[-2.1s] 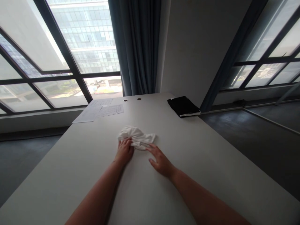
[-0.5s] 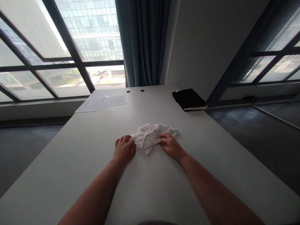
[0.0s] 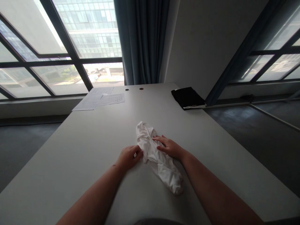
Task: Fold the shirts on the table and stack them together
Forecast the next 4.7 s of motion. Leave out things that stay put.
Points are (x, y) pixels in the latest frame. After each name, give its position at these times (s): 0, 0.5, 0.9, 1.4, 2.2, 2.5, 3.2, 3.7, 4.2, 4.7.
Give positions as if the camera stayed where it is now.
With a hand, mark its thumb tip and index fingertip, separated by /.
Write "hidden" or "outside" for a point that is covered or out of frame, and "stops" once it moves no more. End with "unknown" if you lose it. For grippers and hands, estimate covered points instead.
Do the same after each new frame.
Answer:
white T-shirt: (156, 157) (155, 159) (150, 154) (143, 147) (142, 151) (142, 151) (142, 149) (140, 148) (143, 148) (147, 146)
left hand: (142, 152)/(142, 155) (141, 150)/(140, 152) (133, 144)/(130, 142) (113, 136)/(115, 132) (124, 139)/(123, 136) (127, 140)/(127, 137) (119, 135)/(117, 133) (123, 136)/(122, 130) (126, 137)/(126, 135) (128, 140)/(129, 135)
right hand: (156, 148)/(152, 140) (157, 145)/(157, 148) (158, 157)/(160, 157) (161, 148)/(162, 145) (165, 145)/(163, 142) (164, 145)/(158, 140) (169, 142)/(165, 137) (161, 160)/(155, 154) (177, 134)/(174, 133) (205, 130)/(201, 125)

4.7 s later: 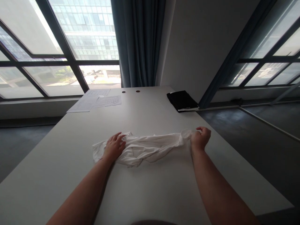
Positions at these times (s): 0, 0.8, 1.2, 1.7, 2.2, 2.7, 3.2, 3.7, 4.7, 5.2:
white T-shirt: (143, 148) (141, 150) (142, 160) (140, 161) (143, 152) (144, 152) (144, 152) (140, 151) (147, 148) (143, 138)
left hand: (124, 142)/(125, 137) (122, 142)/(123, 141) (130, 151)/(131, 151) (120, 139)/(117, 133) (127, 145)/(125, 138) (131, 146)/(131, 138) (118, 144)/(119, 137) (104, 154)/(104, 147) (144, 138)/(143, 131) (137, 128)/(135, 123)
right hand: (197, 132)/(194, 127) (163, 141)/(161, 135) (161, 152)/(159, 153) (163, 135)/(161, 134) (165, 139)/(164, 135) (157, 140)/(155, 133) (157, 141)/(156, 133) (159, 141)/(158, 134) (176, 138)/(176, 131) (175, 137)/(174, 136)

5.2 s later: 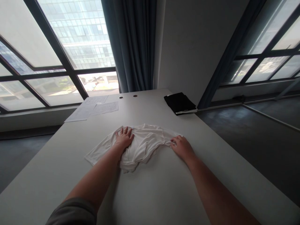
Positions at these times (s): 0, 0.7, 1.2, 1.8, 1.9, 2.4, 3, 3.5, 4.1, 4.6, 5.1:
white T-shirt: (140, 145) (135, 145) (136, 141) (136, 140) (136, 141) (136, 172) (143, 178) (146, 171) (144, 166) (140, 164) (140, 164)
left hand: (134, 135)/(132, 129) (123, 166)/(126, 161) (111, 146)/(113, 147) (132, 162)/(134, 159) (129, 163)/(131, 162) (100, 196)/(102, 201) (114, 162)/(113, 159) (108, 140)/(107, 135) (109, 135)/(107, 131) (107, 133)/(105, 130) (99, 140)/(94, 137)
right hand: (173, 143)/(171, 141) (148, 162)/(144, 157) (162, 138)/(162, 140) (146, 161)/(143, 159) (148, 159)/(147, 160) (176, 178)/(178, 185) (170, 153)/(170, 153) (171, 133)/(168, 131) (141, 125)/(140, 122) (141, 122)/(141, 118) (143, 122)/(145, 117)

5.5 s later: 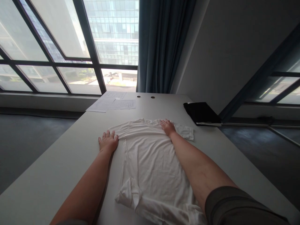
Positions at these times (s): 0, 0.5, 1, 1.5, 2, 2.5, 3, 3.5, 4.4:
left hand: (117, 136)/(114, 132) (115, 133)/(112, 129) (108, 130)/(105, 129) (112, 132)/(111, 131) (112, 131)/(110, 128) (116, 132)/(113, 124) (135, 133)/(139, 121) (141, 134)/(137, 127) (157, 164)/(157, 153)
right hand: (162, 124)/(162, 121) (193, 142)/(195, 138) (192, 138)/(196, 137) (193, 139)/(194, 136) (191, 141)/(192, 137) (190, 137)/(191, 131) (190, 135)/(188, 129) (188, 137)/(188, 135) (191, 135)/(190, 130)

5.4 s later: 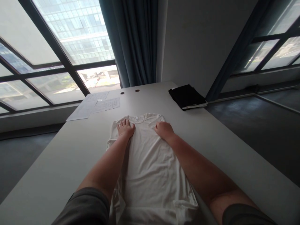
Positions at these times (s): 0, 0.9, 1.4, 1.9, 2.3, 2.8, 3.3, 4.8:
white T-shirt: (149, 164) (147, 164) (149, 166) (148, 164) (148, 164) (144, 161) (145, 161) (146, 162)
left hand: (134, 124)/(128, 120) (133, 124)/(128, 119) (133, 124)/(128, 119) (132, 122)/(127, 118) (132, 122)/(127, 118) (133, 123)/(128, 119) (124, 120)/(123, 118) (127, 122)/(125, 117)
right hand: (156, 127)/(157, 127) (147, 124)/(146, 124) (165, 123)/(164, 124) (170, 135)/(171, 128) (167, 134)/(167, 123) (148, 119)/(150, 113) (151, 118)/(152, 113) (148, 118)/(151, 113)

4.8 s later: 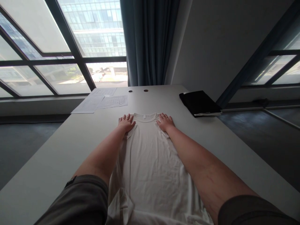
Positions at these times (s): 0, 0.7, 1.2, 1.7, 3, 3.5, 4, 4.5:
white T-shirt: (151, 167) (154, 168) (150, 174) (153, 193) (149, 182) (150, 174) (152, 173) (152, 177)
left hand: (135, 122)/(132, 116) (137, 160)/(138, 149) (106, 223)/(118, 210) outside (116, 158)/(116, 148) (132, 132)/(128, 126) (131, 128)/(126, 122) (127, 177)/(126, 161)
right hand: (157, 121)/(160, 115) (163, 123)/(160, 118) outside/(191, 211) outside (187, 168)/(181, 158) (166, 129)/(167, 123) (165, 125)/(166, 119) (180, 171)/(173, 158)

